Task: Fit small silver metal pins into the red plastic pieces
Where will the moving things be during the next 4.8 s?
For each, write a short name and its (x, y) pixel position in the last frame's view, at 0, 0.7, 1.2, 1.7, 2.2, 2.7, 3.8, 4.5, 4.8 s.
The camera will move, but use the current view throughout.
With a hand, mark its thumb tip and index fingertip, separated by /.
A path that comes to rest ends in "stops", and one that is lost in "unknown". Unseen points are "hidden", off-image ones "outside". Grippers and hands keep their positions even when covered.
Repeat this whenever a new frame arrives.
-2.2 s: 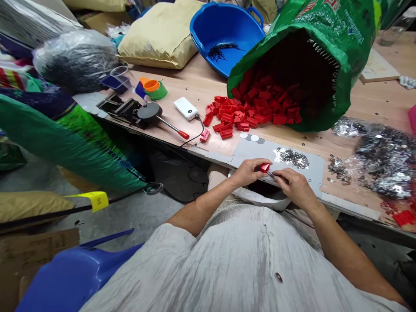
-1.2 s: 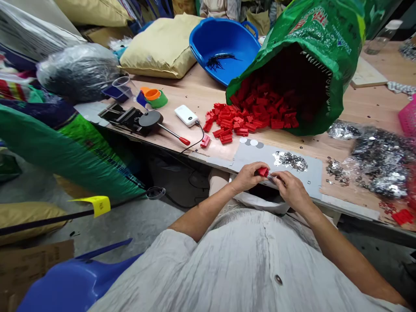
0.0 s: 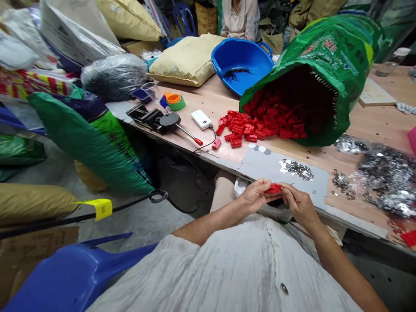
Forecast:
red plastic piece: (216, 144) (216, 144) (220, 146) (243, 157) (275, 179) (276, 181) (281, 189) stops
small yellow-handled pick tool: hidden hidden hidden (344, 195) (339, 192) (338, 187) (301, 188) stops
left hand: (273, 182)/(269, 188) (239, 165)/(238, 156) (223, 148)/(221, 145) (245, 159)/(241, 152) (279, 182)/(272, 178) (281, 189)/(279, 174) (282, 184)/(283, 180) stops
right hand: (285, 191)/(275, 185) (288, 194)/(281, 189) (288, 191)/(279, 188) (339, 195)/(335, 192) (336, 191)/(333, 190) (325, 187)/(324, 188) (296, 189)/(292, 187) (294, 190)/(287, 190) (295, 189)/(290, 188)

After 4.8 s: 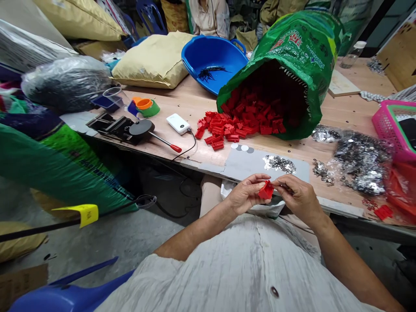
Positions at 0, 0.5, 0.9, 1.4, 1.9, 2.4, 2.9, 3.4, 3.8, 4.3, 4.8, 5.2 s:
left hand: (266, 185)/(268, 179) (273, 185)/(271, 188) (272, 184)/(271, 189) (270, 189)/(271, 178) (269, 193)/(272, 180) (268, 192)/(271, 179) (267, 190)/(269, 174) (264, 190)/(268, 175) (267, 193)/(270, 177) (264, 189)/(267, 175) stops

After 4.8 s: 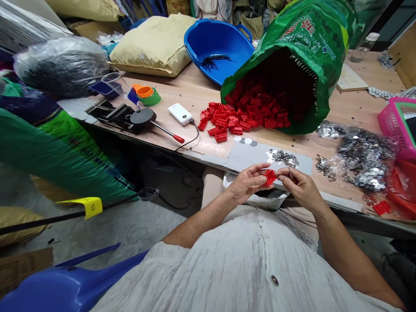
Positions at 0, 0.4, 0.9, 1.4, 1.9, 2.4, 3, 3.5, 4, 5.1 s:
red plastic piece: (270, 178) (271, 178) (272, 181) (273, 182) (273, 181) (275, 186) (267, 176) (259, 168) (261, 169) (266, 175)
small yellow-handled pick tool: (286, 175) (286, 175) (285, 178) (285, 179) (288, 175) (292, 180) (289, 179) (281, 174) (277, 174) (282, 176)
left hand: (268, 179)/(269, 166) (268, 179)/(270, 167) (271, 181)/(271, 169) (274, 184)/(273, 169) (271, 182)/(271, 169) (275, 189)/(276, 179) (272, 184)/(271, 173) (264, 174)/(263, 164) (265, 175)/(264, 165) (263, 169)/(261, 172)
right hand: (279, 177)/(276, 175) (280, 176)/(279, 176) (280, 177)/(276, 178) (280, 179)/(276, 180) (283, 178)/(280, 177) (279, 181)/(282, 181) (276, 178)/(280, 178) (279, 177)/(272, 169) stops

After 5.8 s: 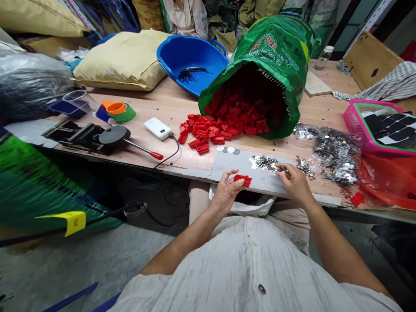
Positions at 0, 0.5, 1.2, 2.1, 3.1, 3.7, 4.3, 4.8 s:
red plastic piece: (242, 180) (241, 178) (246, 175) (248, 177) (245, 175) (243, 178) (249, 185) (240, 199)
small yellow-handled pick tool: (286, 172) (280, 171) (271, 170) (263, 175) (254, 181) (260, 181) hidden hidden
left hand: (245, 181)/(238, 173) (245, 181)/(240, 172) (249, 179)/(246, 164) (251, 181)/(249, 170) (249, 182)/(253, 174) (251, 183)/(249, 175) (246, 177)/(247, 183) (245, 197)/(240, 193)
right hand: (277, 173)/(275, 167) (272, 158)/(272, 159) (261, 173)/(265, 171) (260, 177)/(256, 176) (257, 183)/(253, 182) (261, 183)/(256, 179) (259, 185)/(252, 181) (295, 176)/(293, 173)

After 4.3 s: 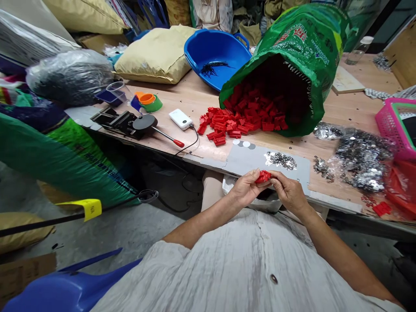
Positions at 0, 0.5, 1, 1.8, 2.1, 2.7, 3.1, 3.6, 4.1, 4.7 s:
red plastic piece: (263, 178) (251, 191) hidden hidden hidden hidden hidden hidden hidden hidden
red plastic piece: hidden hidden hidden (223, 143) (225, 144) (223, 143) (234, 150) (261, 169) (261, 174) (263, 180)
small yellow-handled pick tool: hidden hidden (325, 174) (324, 184) (327, 184) (333, 181) (336, 177) (291, 169) (286, 172) (280, 176)
left hand: (261, 170)/(261, 175) (257, 190)/(252, 186) (242, 165)/(241, 162) (224, 148)/(222, 142) (225, 149)/(224, 146) (222, 141)/(222, 141) (237, 154)/(231, 151) (260, 173)/(261, 171) (260, 169)/(264, 164) (263, 172)/(271, 173)
right hand: (273, 179)/(266, 175) (312, 176)/(309, 173) (322, 175)/(325, 179) (316, 185)/(316, 183) (319, 184)/(319, 181) (324, 183)/(323, 180) (322, 177)/(324, 174) (279, 170)/(276, 168) (275, 173)/(273, 171) (272, 177)/(268, 173)

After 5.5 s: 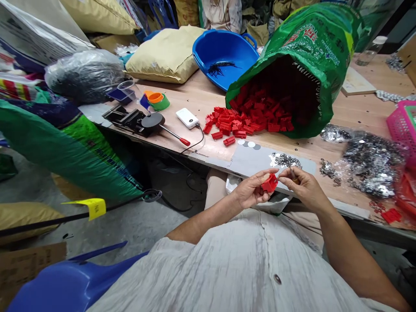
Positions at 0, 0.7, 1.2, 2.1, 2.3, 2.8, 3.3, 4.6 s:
red plastic piece: (270, 183) (275, 183) (273, 186) (256, 172) (254, 172) (257, 168) (259, 172) (260, 172)
small yellow-handled pick tool: (291, 175) (293, 181) (291, 183) hidden hidden (280, 160) (279, 167) (279, 170)
left hand: (271, 176)/(277, 171) (281, 189)/(281, 177) (278, 193)/(277, 183) (259, 178)/(256, 166) (258, 176)/(255, 166) (259, 172)/(257, 159) (267, 177)/(264, 167) (264, 178)/(264, 167)
right hand: (280, 178)/(281, 179) (281, 180)/(287, 182) (280, 186)/(279, 180) (272, 156)/(272, 157) (272, 155)/(271, 157) (269, 163)/(268, 161) (267, 168)/(268, 170) (276, 171)/(270, 166)

